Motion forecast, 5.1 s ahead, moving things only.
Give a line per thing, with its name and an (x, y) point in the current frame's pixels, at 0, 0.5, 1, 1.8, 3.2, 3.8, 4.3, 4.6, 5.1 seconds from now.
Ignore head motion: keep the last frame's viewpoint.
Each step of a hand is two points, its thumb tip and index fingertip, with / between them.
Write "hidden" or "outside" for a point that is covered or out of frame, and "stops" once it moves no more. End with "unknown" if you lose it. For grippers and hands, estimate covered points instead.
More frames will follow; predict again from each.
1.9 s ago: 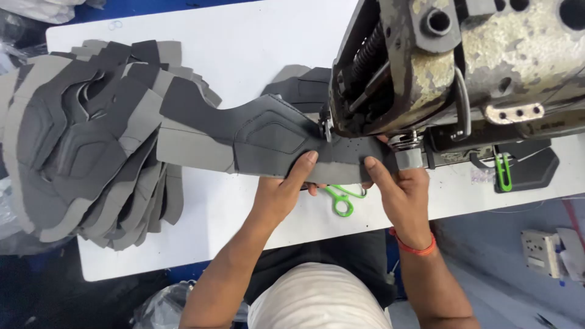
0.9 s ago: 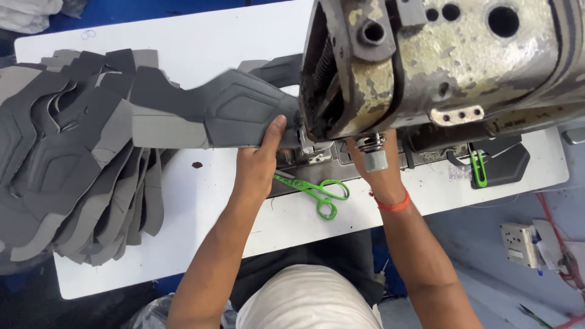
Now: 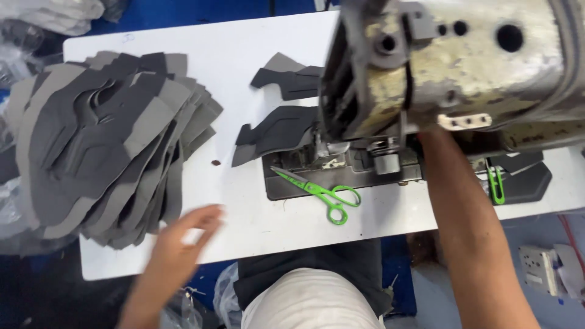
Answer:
grey and black shoe upper: (91, 142) (91, 142) (103, 156) (284, 234) (360, 249) (352, 250) (305, 235) (309, 237) (311, 237)
small black overlay panel: hidden hidden (446, 195) hidden (346, 252) (344, 261) (287, 249) stops
left hand: (219, 225)/(219, 209) (17, 159)/(11, 157) (66, 171)/(18, 179) (226, 287)/(225, 253) (342, 277)/(343, 252) (335, 287)/(336, 264) (288, 273)/(285, 261) (287, 272)/(285, 265) (292, 276)/(287, 264)
right hand: (461, 103)/(455, 98) (456, 79)/(447, 71) (456, 203)/(463, 189) (340, 274)/(334, 258) (346, 289)/(348, 269) (367, 285)/(367, 271) (329, 283)/(318, 261) (316, 295)/(314, 264) (316, 285)/(316, 271)

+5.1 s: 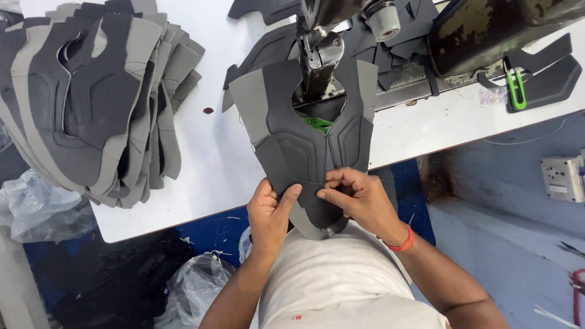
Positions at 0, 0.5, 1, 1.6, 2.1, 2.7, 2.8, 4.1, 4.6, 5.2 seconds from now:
grey and black shoe upper: (313, 149) (319, 151) (321, 160) (335, 150) (334, 151) (334, 152) (334, 152) (331, 146) (322, 153) (343, 158)
small black overlay panel: (292, 163) (298, 166) (289, 172) (287, 157) (286, 158) (288, 159) (288, 159) (294, 160) (304, 164) (335, 167)
left hand: (298, 187)/(292, 179) (304, 192)/(304, 182) (314, 198)/(311, 189) (318, 185)/(313, 178) (318, 187)/(314, 179) (321, 186)/(316, 178) (320, 186)/(316, 178) (324, 186)/(321, 177) (329, 194)/(328, 181) (346, 204)/(344, 190)
right hand: (324, 193)/(323, 181) (327, 197)/(329, 188) (374, 169)/(399, 139) (374, 183)/(379, 157) (374, 184)/(381, 158) (375, 182)/(381, 154) (375, 182)/(381, 155) (386, 163)/(399, 128) (354, 189)/(347, 166) (363, 202)/(374, 161)

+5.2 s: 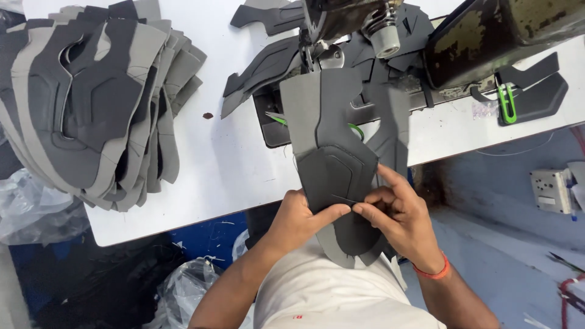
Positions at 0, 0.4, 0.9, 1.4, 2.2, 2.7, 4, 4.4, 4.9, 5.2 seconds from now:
grey and black shoe upper: (343, 164) (343, 163) (341, 161) (341, 151) (336, 130) (335, 113) (330, 103) (323, 99) (304, 95) (287, 98)
small black overlay panel: (335, 174) (337, 172) (336, 168) (336, 158) (332, 131) (330, 100) (315, 78) (310, 72) (306, 72) (302, 73)
left hand: (345, 210)/(343, 196) (318, 175)/(315, 171) (317, 160)/(313, 167) (314, 144)/(302, 161) (310, 112)/(310, 117) (306, 79)/(300, 96) (303, 99)/(280, 67) (295, 87)/(275, 56) (288, 53)/(294, 22) (289, 41)/(302, 28)
right hand: (361, 209)/(372, 169) (362, 206)/(374, 163) (360, 203)/(374, 162) (361, 199)/(375, 155) (358, 174)/(371, 129) (357, 142)/(368, 93) (344, 99)/(358, 90) (336, 88)/(348, 85) (323, 87)/(336, 94) (314, 86)/(325, 81)

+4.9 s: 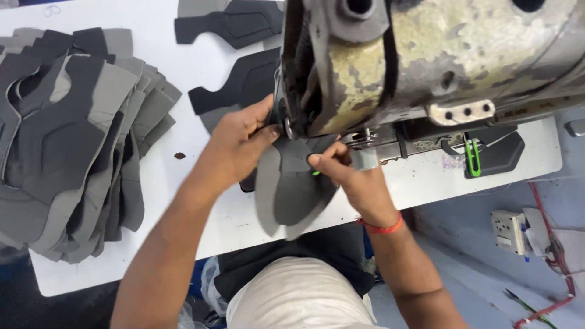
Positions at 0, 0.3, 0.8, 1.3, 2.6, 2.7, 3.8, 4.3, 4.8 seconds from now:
grey and black shoe upper: (294, 169) (279, 169) (281, 179) (276, 182) (296, 174) (298, 176) (298, 153) (287, 151) (290, 154)
small black overlay panel: (297, 146) (293, 144) (298, 146) (295, 149) hidden hidden (260, 105) (250, 102) (250, 106)
left hand: (280, 129)/(287, 97) (281, 114)/(294, 100) (292, 162)/(285, 125) (290, 166)/(277, 133) (281, 130)/(279, 103) (281, 131)/(279, 105) (287, 149)/(270, 115) (284, 143)/(262, 111) (283, 143)/(264, 114)
right hand: (313, 159)/(326, 167) (304, 159)/(316, 152) (322, 156)/(326, 143) (327, 148)/(332, 140) (321, 187)/(308, 188) (315, 189)/(306, 191) (347, 163)/(362, 132) (336, 151)/(350, 123) (357, 141)/(353, 131)

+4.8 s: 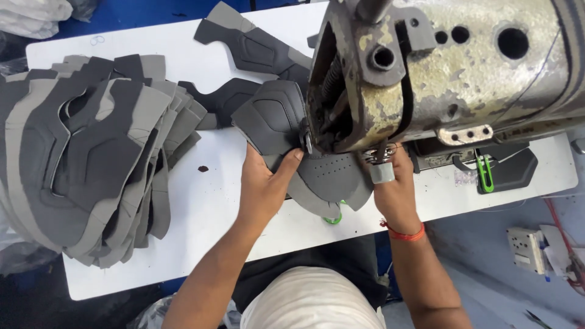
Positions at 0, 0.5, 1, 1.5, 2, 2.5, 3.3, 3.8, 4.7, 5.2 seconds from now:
grey and black shoe upper: (274, 59) (268, 60) (265, 57) (270, 62) (248, 45) (164, 41) (156, 105) hidden hidden hidden
grey and black shoe upper: (311, 160) (313, 157) (313, 157) (313, 157) (313, 157) (313, 157) (313, 157) (313, 157) (302, 149) (295, 150)
small black overlay panel: (271, 117) (284, 117) (284, 117) (284, 117) (284, 117) (284, 117) (284, 117) (284, 117) (266, 138) (262, 140)
green scissors: (334, 218) (329, 217) (330, 218) (332, 217) (332, 220) (308, 241) (259, 202) (310, 190) (316, 199) (316, 199)
left hand: (300, 152)/(282, 125) (259, 117)/(236, 90) (268, 110)/(260, 78) (265, 124)/(271, 85) (250, 75)/(248, 59) (130, 91)/(110, 55) (161, 142)/(136, 117) (249, 123)/(256, 158) (306, 155)/(311, 150) (304, 160)/(313, 161)
right hand: (370, 151)/(365, 142) (334, 217)/(342, 188) (332, 231)/(349, 226) (334, 231)/(347, 222) (334, 232)/(347, 224) (322, 272)/(331, 257) (305, 252)/(285, 246) (330, 213)/(337, 198) (363, 166)/(368, 142) (361, 162)/(364, 142)

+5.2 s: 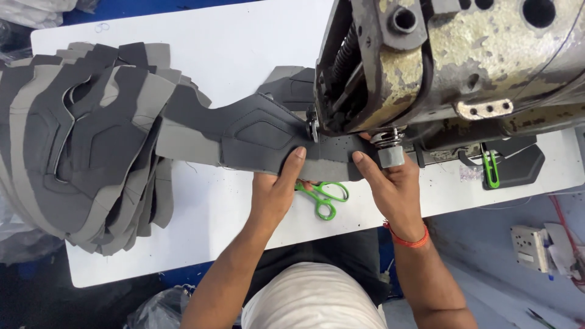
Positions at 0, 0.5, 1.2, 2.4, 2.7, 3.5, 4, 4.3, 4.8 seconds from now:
grey and black shoe upper: (292, 142) (274, 117) (282, 121) stops
small black overlay panel: (261, 133) (262, 112) (285, 126) stops
left hand: (302, 153)/(311, 154) (300, 123)/(310, 135) (309, 204)/(306, 201) (321, 231)/(313, 231) (321, 233)/(313, 234) (320, 232)/(311, 234) stops
right hand: (359, 156)/(362, 137) (361, 130)/(359, 126) (340, 181)/(337, 177) stops

